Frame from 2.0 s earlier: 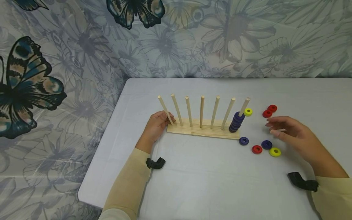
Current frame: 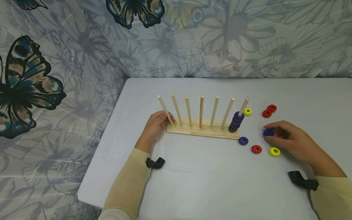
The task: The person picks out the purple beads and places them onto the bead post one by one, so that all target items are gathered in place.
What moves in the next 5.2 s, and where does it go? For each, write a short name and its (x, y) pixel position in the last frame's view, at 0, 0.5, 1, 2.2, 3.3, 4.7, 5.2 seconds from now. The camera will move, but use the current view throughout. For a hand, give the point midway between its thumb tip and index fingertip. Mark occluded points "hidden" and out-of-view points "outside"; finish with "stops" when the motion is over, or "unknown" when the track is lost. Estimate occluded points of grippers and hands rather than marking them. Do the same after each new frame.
purple ring bead: (268, 133) (270, 129) (267, 122) (260, 106) (250, 100) (240, 113) (240, 113)
right hand: (271, 134) (273, 130) (271, 124) (264, 108) (253, 102) (252, 104) (254, 106)

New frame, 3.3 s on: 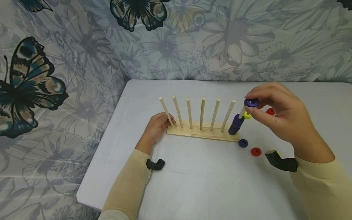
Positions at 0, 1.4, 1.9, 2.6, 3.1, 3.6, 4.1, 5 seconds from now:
purple ring bead: (251, 102) (241, 115) stops
right hand: (254, 105) (252, 107) (254, 109) (261, 108) (265, 111) (263, 118) (254, 126) (247, 139)

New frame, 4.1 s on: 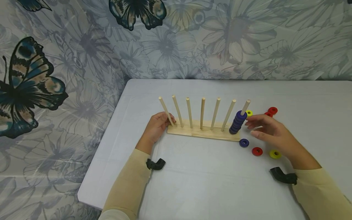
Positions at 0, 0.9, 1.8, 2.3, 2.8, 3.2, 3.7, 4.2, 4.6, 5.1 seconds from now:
purple ring bead: (244, 143) (244, 141) (247, 134) (250, 131) (253, 127) (253, 127) (255, 121) (256, 114) (255, 110) (253, 105)
right hand: (255, 126) (248, 139) (250, 136) (252, 132) (256, 129) (256, 129) (259, 124) (259, 115) (260, 111) (258, 106)

